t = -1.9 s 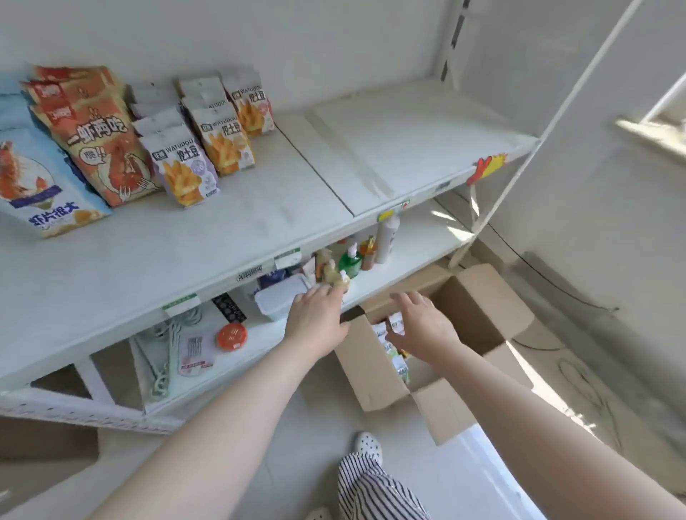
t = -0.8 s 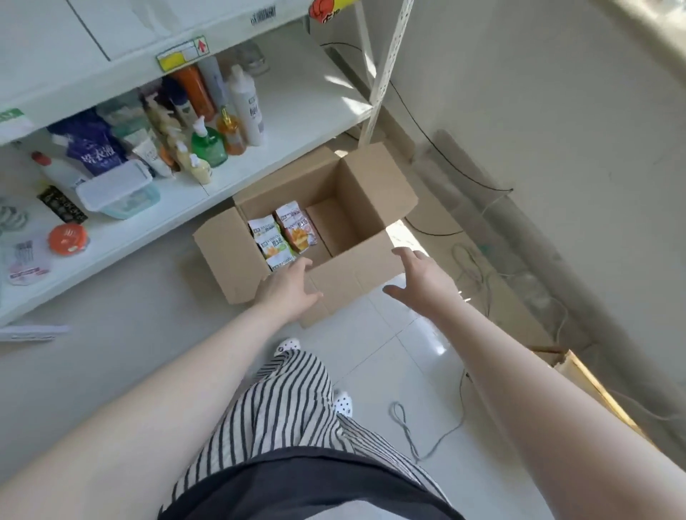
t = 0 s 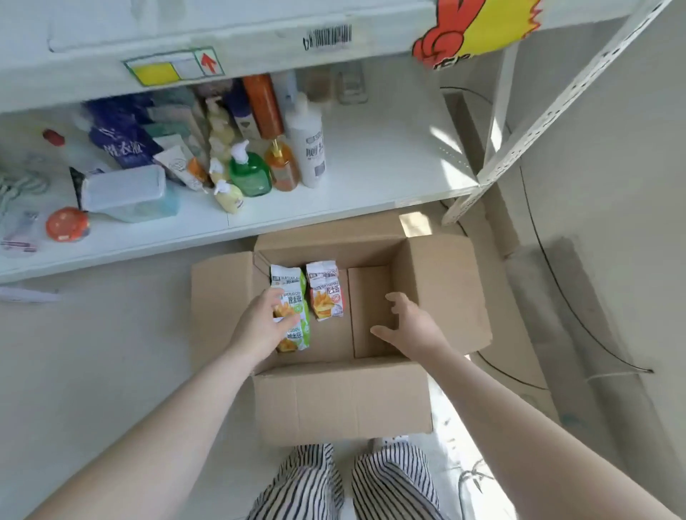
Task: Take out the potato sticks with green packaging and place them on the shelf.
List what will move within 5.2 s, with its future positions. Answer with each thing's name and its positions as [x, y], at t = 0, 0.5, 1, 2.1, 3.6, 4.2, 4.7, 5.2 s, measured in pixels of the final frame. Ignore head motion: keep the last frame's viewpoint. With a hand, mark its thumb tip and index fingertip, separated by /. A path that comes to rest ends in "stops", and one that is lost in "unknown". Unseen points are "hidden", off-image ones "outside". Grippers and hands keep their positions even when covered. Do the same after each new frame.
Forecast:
red potato stick bag: [322, 270] [322, 270] [325, 276] [23, 147] outside outside outside outside
red potato stick bag: [327, 297] [327, 297] [328, 303] [266, 236] outside outside outside outside
left hand: [299, 317]/[284, 296] [315, 283]/[302, 268] [319, 277]/[313, 274] outside outside outside outside outside
right hand: [373, 327]/[390, 295] [333, 301]/[349, 285] [326, 306]/[338, 297] [258, 241]/[298, 176] outside outside outside outside

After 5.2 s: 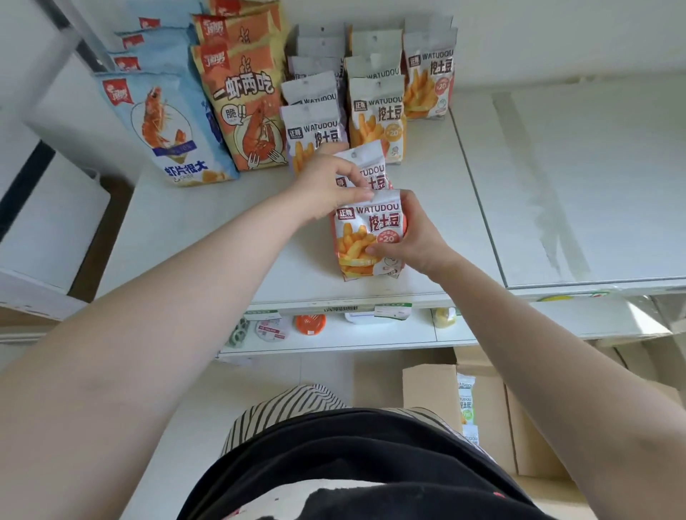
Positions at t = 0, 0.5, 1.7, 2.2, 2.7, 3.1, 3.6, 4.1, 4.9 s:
red potato stick bag: [363, 172] [358, 166] [377, 165] [414, 150] [497, 138] [480, 104] [459, 71] [454, 75] [449, 69]
red potato stick bag: [369, 235] [378, 220] [387, 219] [424, 221] [483, 204] [467, 163] [446, 125] [443, 129] [434, 119]
left hand: [374, 199]/[367, 191] [340, 159]/[340, 159] [367, 195]/[354, 166] [416, 213]/[397, 159] [476, 194]/[459, 134] [465, 156]/[453, 84] [441, 118]/[427, 57] [441, 118]/[431, 62] [434, 115]/[423, 82]
right hand: [367, 256]/[382, 204] [375, 255]/[399, 192] [371, 250]/[388, 201] [418, 253]/[429, 208] [474, 239]/[487, 197] [461, 197]/[470, 154] [440, 155]/[451, 115] [441, 160]/[451, 117] [419, 155]/[451, 106]

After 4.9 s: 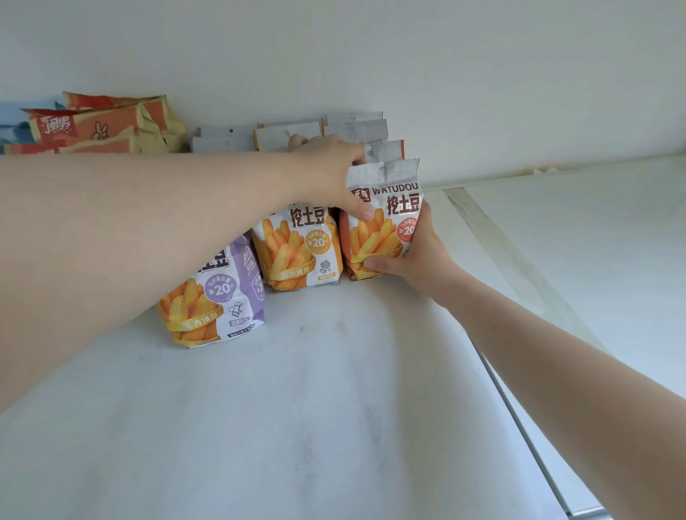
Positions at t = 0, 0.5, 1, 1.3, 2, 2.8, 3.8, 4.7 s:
red potato stick bag: [384, 151] [381, 151] [382, 153] [380, 153] [389, 147] [392, 130] hidden hidden
left hand: [377, 214]/[357, 176] [382, 211]/[359, 174] [378, 167]/[356, 166] [374, 211]/[354, 170] [381, 218]/[371, 126] [426, 443]/[417, 333] unknown
right hand: [367, 267]/[400, 202] [369, 266]/[400, 204] [366, 265]/[403, 210] [370, 266]/[403, 215] [384, 269]/[419, 204] [565, 448]/[565, 327] unknown

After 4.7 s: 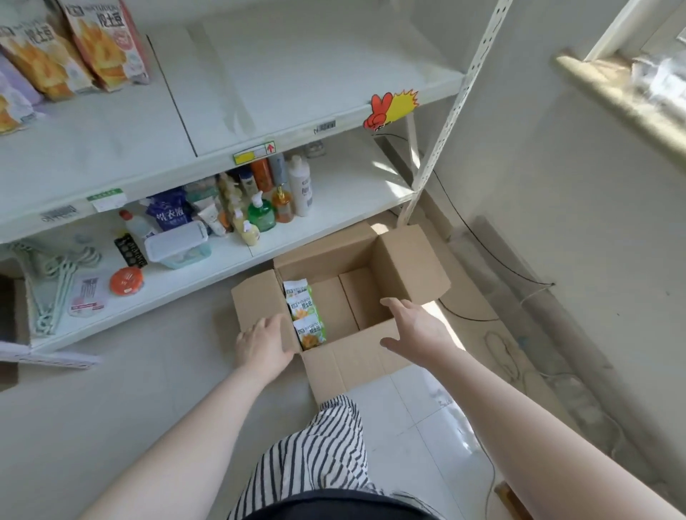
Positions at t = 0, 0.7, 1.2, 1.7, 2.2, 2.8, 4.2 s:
green potato stick bag: [310, 332] [310, 332] [310, 332] [315, 333] [329, 319] [340, 275] [4, 324]
green potato stick bag: [301, 307] [301, 307] [301, 307] [303, 309] [327, 288] [359, 234] [82, 242]
left hand: [294, 346]/[281, 314] [302, 296]/[297, 279] [312, 309]/[301, 302] [315, 327]/[308, 325] [327, 310]/[319, 313] [340, 259]/[323, 270] [9, 272]/outside
right hand: [380, 338]/[385, 296] [340, 301]/[338, 284] [321, 306]/[326, 299] [310, 311]/[314, 307] [333, 289]/[336, 286] [369, 236]/[372, 235] [121, 191]/[135, 209]

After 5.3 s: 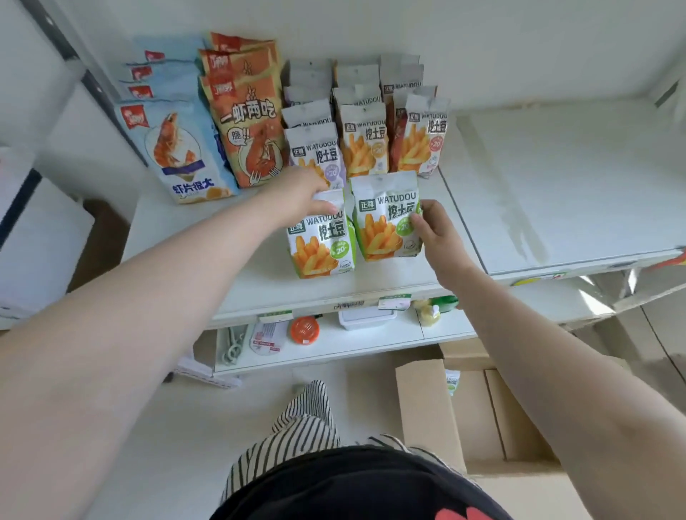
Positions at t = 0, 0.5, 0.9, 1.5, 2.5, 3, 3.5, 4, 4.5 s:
green potato stick bag: [320, 236] [325, 229] [327, 238] [326, 230] [397, 175] [391, 172] [398, 166] stops
green potato stick bag: [387, 215] [380, 209] [376, 208] [386, 211] [402, 226] [399, 219] stops
left hand: [336, 207]/[309, 205] [342, 203]/[341, 180] [349, 187]/[340, 184] [318, 218]/[320, 200] [402, 197]/[390, 177] [415, 225]/[379, 204] [398, 241]/[380, 202] [394, 201]/[388, 170] [399, 196]/[390, 159]
right hand: [415, 220]/[411, 217] [398, 227]/[402, 205] [382, 238]/[392, 196] [388, 238]/[401, 203] [405, 255]/[422, 200] [403, 250]/[414, 197] [402, 255]/[413, 194] [404, 255]/[414, 196] [402, 248]/[417, 196]

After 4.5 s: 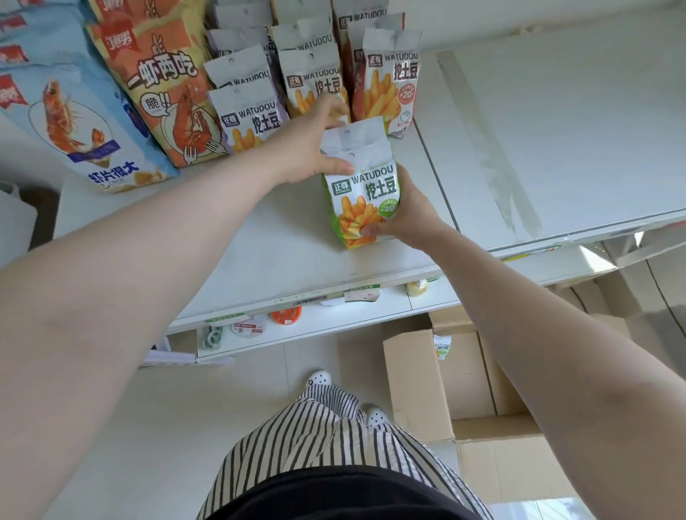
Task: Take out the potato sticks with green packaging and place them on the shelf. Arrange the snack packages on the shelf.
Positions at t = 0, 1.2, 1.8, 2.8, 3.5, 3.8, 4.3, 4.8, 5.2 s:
green potato stick bag: [355, 134] [521, 80] [464, 2] outside outside outside outside hidden hidden
green potato stick bag: [363, 196] [520, 137] [463, 62] [435, 33] stops
left hand: [354, 172]/[342, 123] [505, 126]/[497, 85] [451, 49]/[447, 10] [421, 21]/outside [419, 22]/outside [423, 26]/outside outside [470, 66]/[485, 28] [536, 237]/[557, 178]
right hand: [365, 234]/[383, 166] [486, 181]/[506, 116] [438, 103]/[460, 48] [409, 68]/[434, 28] [410, 64]/[434, 23] [410, 64]/[433, 16] [431, 64]/[463, 17] [504, 105]/[526, 52] [582, 247]/[616, 184]

